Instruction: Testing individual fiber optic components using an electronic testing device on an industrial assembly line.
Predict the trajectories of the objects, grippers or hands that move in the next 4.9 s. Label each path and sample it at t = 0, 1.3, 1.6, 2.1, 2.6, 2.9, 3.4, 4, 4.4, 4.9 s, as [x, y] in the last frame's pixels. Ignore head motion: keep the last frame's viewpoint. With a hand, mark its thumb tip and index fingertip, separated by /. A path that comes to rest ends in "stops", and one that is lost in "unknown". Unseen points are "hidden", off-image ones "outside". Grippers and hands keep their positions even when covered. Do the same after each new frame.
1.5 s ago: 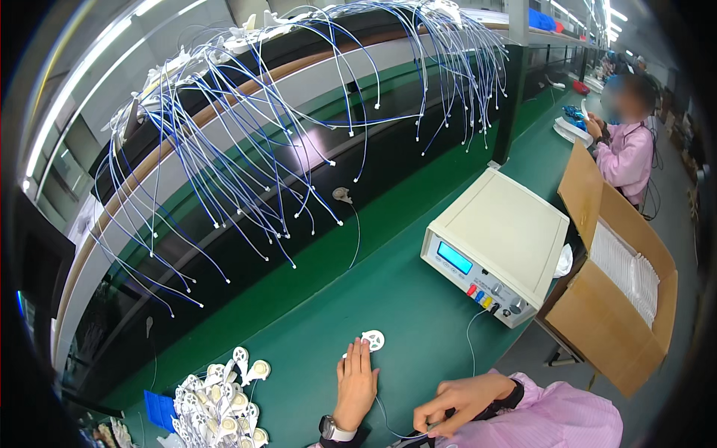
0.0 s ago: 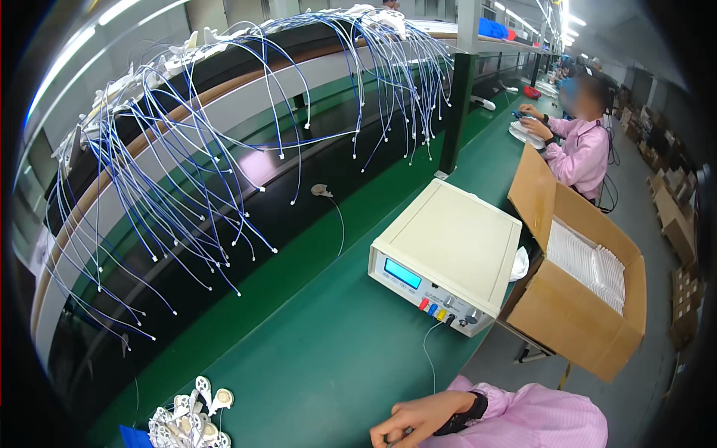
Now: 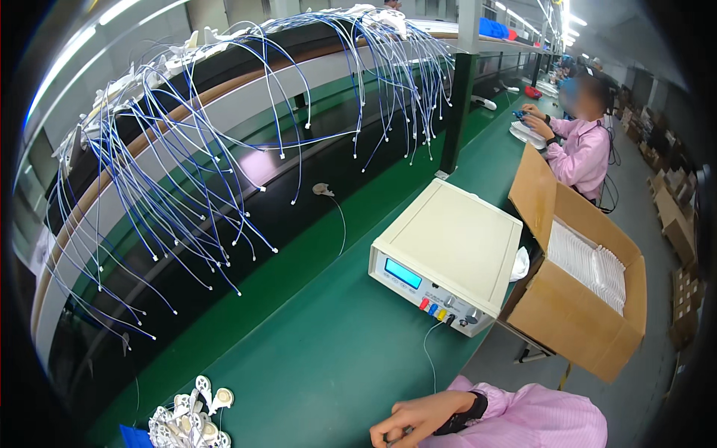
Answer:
white plastic component with blue-white wire: hidden [205, 317] [186, 315] stops
white plastic component with blue-white wire: [125, 339] [125, 339] [125, 339] [125, 339] [184, 349] [248, 351] [310, 367] [301, 371] [305, 365] [310, 363]
thin white test lead: [428, 356] [427, 353] [427, 352] [420, 357] [430, 347] [350, 364] [412, 357] [420, 364] [414, 355] [417, 353]
left hand: outside [209, 332]/[230, 326] [224, 357]/[233, 348] [170, 377]/[164, 375] [170, 332]/[181, 328] [276, 417]/[285, 418] [329, 414]/[335, 418] [309, 406]/[313, 405] [326, 406]/[324, 403] [329, 409]/[328, 407]
right hand: outside [385, 401]/[371, 406] [387, 384]/[375, 389] [384, 396]/[373, 400] [343, 414]/[349, 420] [317, 312]/[317, 311] [333, 409]/[325, 411] [335, 402]/[325, 397] [336, 400]/[325, 391] [341, 407]/[331, 399]

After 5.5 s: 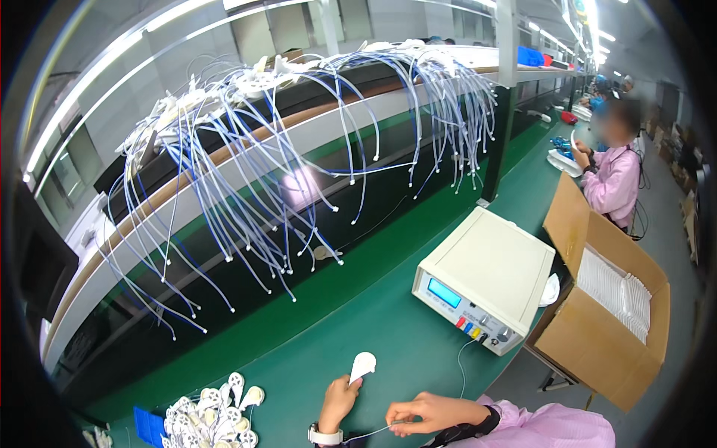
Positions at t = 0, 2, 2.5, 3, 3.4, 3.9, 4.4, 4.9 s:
white plastic component with blue-white wire: [363, 365] hidden hidden hidden [350, 387] [338, 390] [334, 389] [345, 386]
right hand: [396, 430]/[392, 425] [387, 439]/[393, 436] [388, 439]/[393, 436] [392, 434]/[394, 431] [392, 426]/[386, 420] [396, 418]/[381, 405] [396, 417]/[395, 409] [397, 416]/[398, 409]

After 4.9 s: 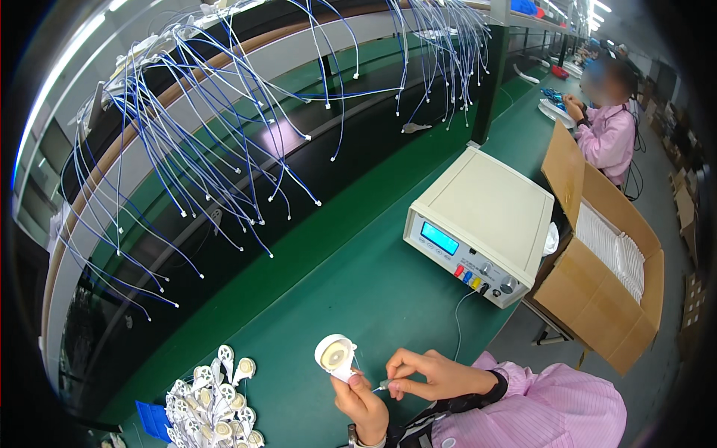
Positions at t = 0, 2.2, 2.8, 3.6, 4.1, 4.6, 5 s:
white plastic component with blue-white wire: [335, 354] hidden [337, 352] [342, 345] [344, 338] [417, 21] hidden
thin white test lead: [458, 328] [457, 327] [456, 326] [462, 324] [460, 320] [445, 313] [447, 313]
right hand: [395, 384]/[395, 376] [393, 387]/[385, 379] [395, 388]/[381, 381] [397, 396]/[383, 385] [399, 389]/[388, 380] [442, 343]/[436, 338] [449, 342]/[444, 339]

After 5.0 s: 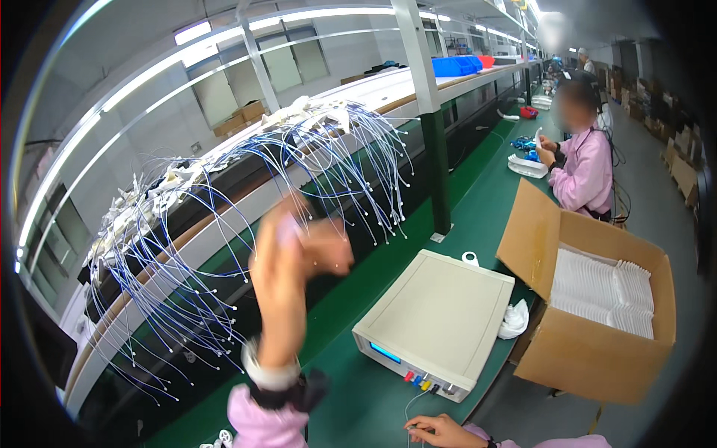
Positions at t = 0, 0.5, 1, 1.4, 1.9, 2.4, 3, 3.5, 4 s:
white plastic component with blue-white wire: [294, 238] [294, 238] [294, 238] [294, 238] [294, 238] [305, 267] [249, 397] [224, 434] [219, 425]
thin white test lead: [408, 408] [410, 405] [426, 399] [422, 400] [418, 402] [413, 404] [406, 412] [391, 424] [391, 423]
left hand: [290, 234]/[305, 206] [304, 334]/[298, 323] [282, 298]/[277, 291] [293, 288]/[284, 279] [302, 278]/[292, 271] [296, 306]/[299, 315] outside outside outside
right hand: [411, 432]/[408, 429] [415, 427]/[414, 419] [421, 425]/[423, 419] [412, 426]/[413, 419] [415, 429]/[416, 423] [408, 431]/[407, 423] [403, 434]/[401, 429] outside outside

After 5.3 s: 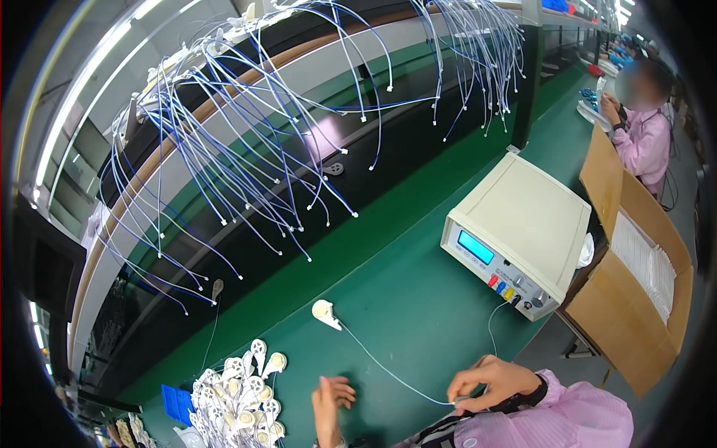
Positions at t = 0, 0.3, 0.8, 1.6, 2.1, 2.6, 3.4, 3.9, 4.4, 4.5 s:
white plastic component with blue-white wire: [325, 312] [351, 315] hidden hidden [290, 229] [354, 162] stops
white plastic component with blue-white wire: [333, 169] [333, 169] [333, 169] [333, 169] [333, 169] [333, 169] [389, 143] [302, 263] [312, 267] [305, 293]
white plastic component with blue-white wire: [217, 288] [217, 288] [217, 288] [217, 288] [217, 288] [217, 288] [217, 288] [299, 221] [303, 303] [323, 355]
thin white test lead: [491, 329] [495, 327] [510, 328] [503, 329] [494, 322] hidden hidden [501, 327] stops
left hand: [334, 379]/[352, 383] [338, 338]/[361, 344] [335, 409]/[341, 398] [303, 396]/[318, 393] [296, 239]/[307, 247] [365, 159]/[357, 145] [369, 146]/[367, 142] [290, 294]/[279, 288] [281, 304]/[283, 308] [294, 361]/[294, 362]
right hand: [456, 408]/[450, 401] [476, 417]/[467, 411] [468, 418]/[461, 414] [452, 416]/[448, 412] [470, 357]/[463, 350] [484, 363]/[487, 353] [489, 347]/[490, 337] [490, 349]/[488, 341] stops

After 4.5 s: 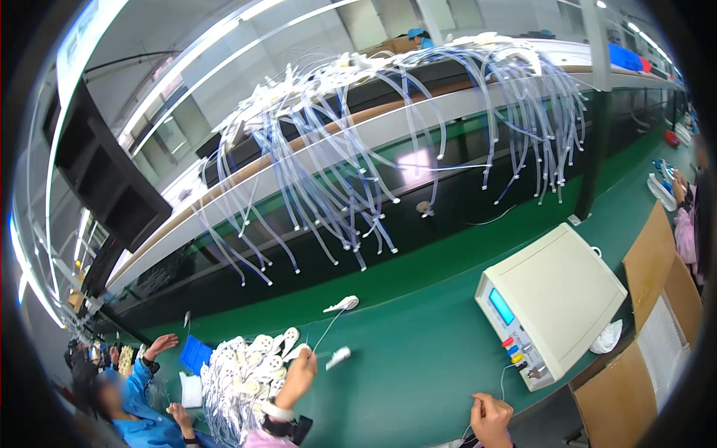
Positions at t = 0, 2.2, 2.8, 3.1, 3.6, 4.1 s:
white plastic component with blue-white wire: [346, 304] [342, 350] stops
white plastic component with blue-white wire: [339, 356] [312, 379] stops
left hand: [315, 356]/[314, 357] [357, 409]/[348, 397] [311, 399]/[311, 392] [253, 339]/[245, 334] [324, 235]/[323, 231] [297, 230]/[297, 226]

